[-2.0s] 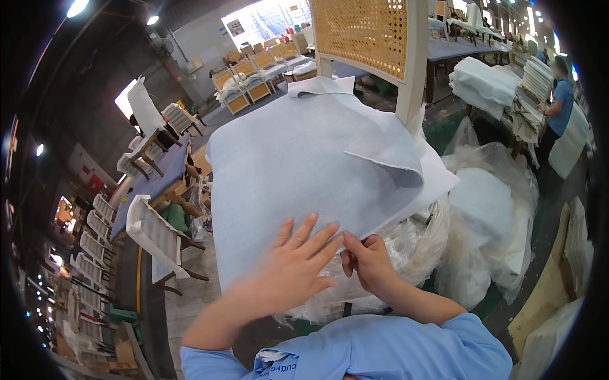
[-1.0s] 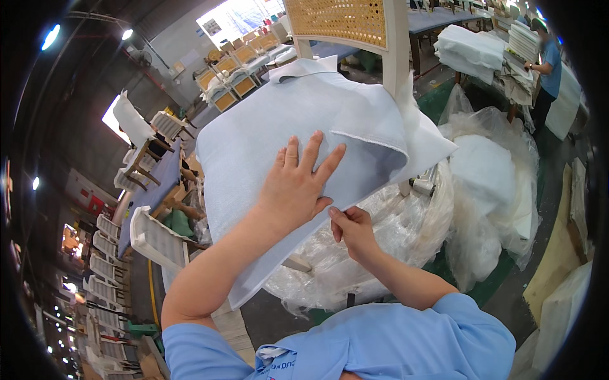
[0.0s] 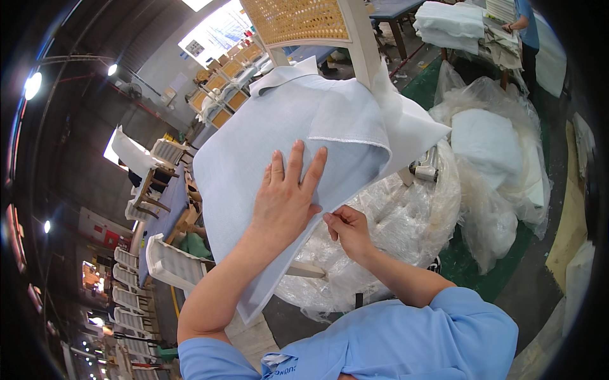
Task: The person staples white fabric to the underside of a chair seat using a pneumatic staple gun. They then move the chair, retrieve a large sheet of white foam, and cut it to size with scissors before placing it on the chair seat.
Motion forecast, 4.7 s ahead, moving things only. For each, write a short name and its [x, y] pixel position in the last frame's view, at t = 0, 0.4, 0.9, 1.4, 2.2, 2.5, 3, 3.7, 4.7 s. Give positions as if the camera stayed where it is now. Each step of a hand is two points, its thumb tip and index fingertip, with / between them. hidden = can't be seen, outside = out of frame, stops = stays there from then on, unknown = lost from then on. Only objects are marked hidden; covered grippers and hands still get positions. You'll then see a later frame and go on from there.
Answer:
pneumatic staple gun: [425, 172] [425, 172] [425, 172] [425, 172] [425, 172] [425, 172] [425, 172] [429, 147] [448, 185]
right hand: [326, 213]/[326, 219] [321, 207]/[321, 215] [319, 207]/[321, 212] [322, 213]/[324, 219] [320, 207]/[318, 210] [316, 211]/[313, 215] [404, 213]/[403, 219] [427, 153]/[437, 150] [440, 190]/[437, 187]

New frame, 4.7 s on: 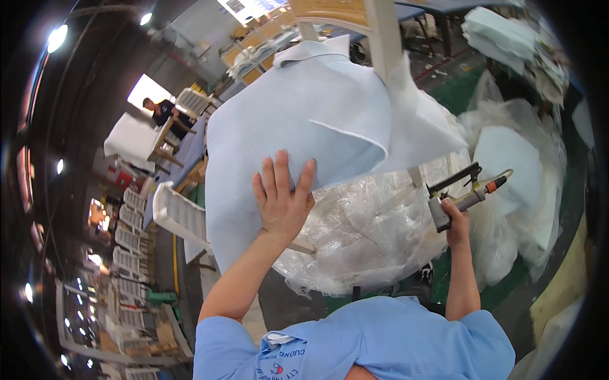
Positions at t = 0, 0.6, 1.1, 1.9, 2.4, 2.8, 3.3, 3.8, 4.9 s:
pneumatic staple gun: [457, 198] [350, 226] [337, 228] [339, 228] [385, 212] [392, 218] [391, 224] stops
left hand: [303, 190]/[308, 160] [303, 188]/[310, 155] [303, 188]/[311, 155] [303, 187]/[311, 155] [304, 188]/[311, 155] [310, 196]/[313, 159] [313, 200]/[316, 161] [311, 202]/[316, 162] [308, 186]/[312, 156]
right hand: [446, 201]/[444, 197] [331, 231]/[337, 212] [325, 226]/[328, 212] [326, 226]/[328, 211] [361, 214]/[369, 206] [361, 232]/[368, 236] [326, 196]/[333, 187] [317, 191]/[317, 199] [316, 183]/[312, 188]

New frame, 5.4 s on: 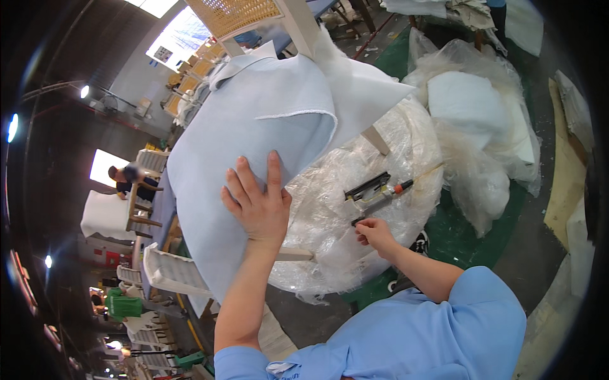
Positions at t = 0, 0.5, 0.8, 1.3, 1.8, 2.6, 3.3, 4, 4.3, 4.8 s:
pneumatic staple gun: [373, 197] [372, 193] [377, 199] [375, 199] [387, 191] [333, 218] [323, 223] [332, 204] [361, 199] [378, 192]
left hand: [277, 190]/[272, 154] [275, 189]/[276, 146] [275, 189]/[276, 147] [272, 189]/[273, 150] [274, 189]/[273, 149] [274, 189]/[272, 149] [275, 190]/[272, 149] [272, 177]/[277, 145] [257, 176]/[235, 147] [182, 191]/[181, 184]
right hand: [357, 223]/[356, 224] [365, 198]/[375, 203] [371, 198]/[382, 198] [374, 216]/[382, 200] [370, 211]/[375, 199] [306, 223]/[311, 202] [309, 218]/[305, 203] [309, 210]/[309, 190] [342, 211]/[348, 192] [370, 206]/[373, 210]

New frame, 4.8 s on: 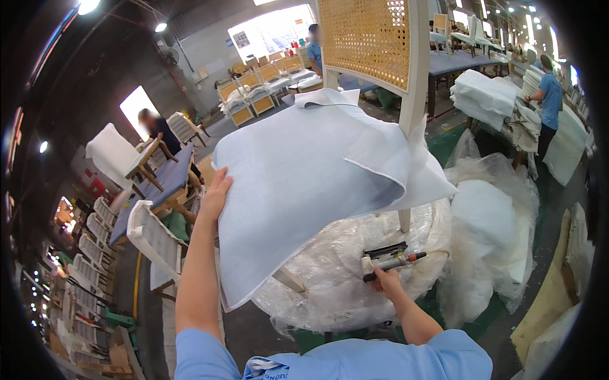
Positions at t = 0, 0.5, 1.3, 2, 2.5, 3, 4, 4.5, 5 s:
cane-back wooden chair with pale fabric seat: [324, 157] [324, 157] [324, 157] [324, 157] [324, 157] [324, 157] [302, 170] [226, 186] [179, 203]
left hand: [229, 176]/[228, 168] [243, 218]/[252, 217] [298, 377]/[301, 379] [209, 317]/[210, 317] [247, 298]/[256, 299] [202, 162]/[209, 149] [231, 151]/[249, 146] [191, 191]/[216, 171] [187, 224]/[206, 198]
right hand: [373, 269]/[374, 273] [331, 200]/[328, 182] [360, 160]/[366, 141] [388, 143]/[391, 137] [399, 150]/[403, 140] [341, 169]/[382, 167] [297, 193]/[356, 212] [144, 210]/[131, 231] [78, 200]/[87, 194]

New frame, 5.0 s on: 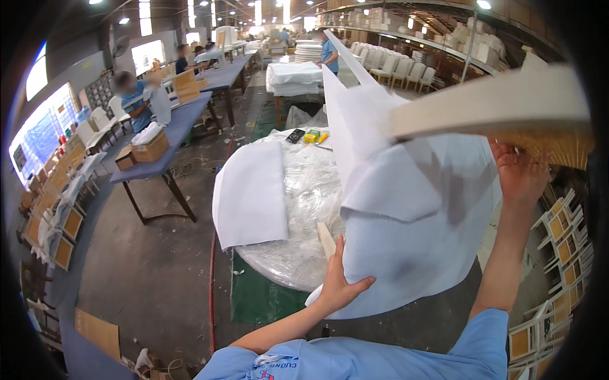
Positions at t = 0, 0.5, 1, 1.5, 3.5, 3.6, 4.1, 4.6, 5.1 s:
cane-back wooden chair with pale fabric seat: [414, 195] [437, 246] [443, 293] [373, 223] [46, 200] [45, 199] [48, 186] [57, 182] [60, 173]
left hand: [372, 279]/[336, 237] [332, 192]/[345, 195] [387, 142]/[388, 152] [187, 74]/[200, 75] [20, 228]/[22, 227] [20, 227]/[22, 225] [24, 201]/[25, 201] [53, 165]/[52, 167] [63, 157]/[62, 157]
right hand: [549, 141]/[524, 121] [558, 269]/[555, 242] [536, 313]/[536, 287] [476, 176]/[453, 155] [57, 164]/[52, 167] [57, 164]/[51, 167] [63, 167]/[59, 168] [90, 203]/[91, 208] [87, 145]/[89, 146]

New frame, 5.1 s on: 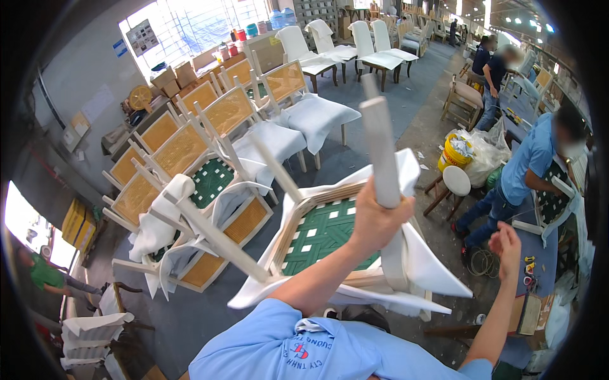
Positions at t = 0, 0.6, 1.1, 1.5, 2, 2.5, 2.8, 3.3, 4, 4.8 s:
cane-back wooden chair with pale fabric seat: [338, 237] [326, 72] [282, 58] [253, 66] [258, 106] [263, 108] [261, 115] [251, 108] [249, 116] [218, 183]
left hand: [410, 199]/[399, 193] [420, 132]/[419, 121] [332, 93]/[330, 91] [273, 104]/[268, 100] [258, 151]/[251, 147] [240, 155]/[247, 158] [249, 156]/[260, 161] [251, 152]/[260, 155] [247, 157]/[254, 156] [328, 258]/[327, 263]
right hand: [502, 228]/[497, 224] [450, 99]/[451, 102] [388, 44]/[392, 45] [328, 59]/[332, 58] [299, 106]/[301, 105] [310, 105]/[307, 116] [302, 119]/[305, 127] [298, 110]/[300, 118] [293, 118]/[298, 121] [267, 226]/[270, 224]

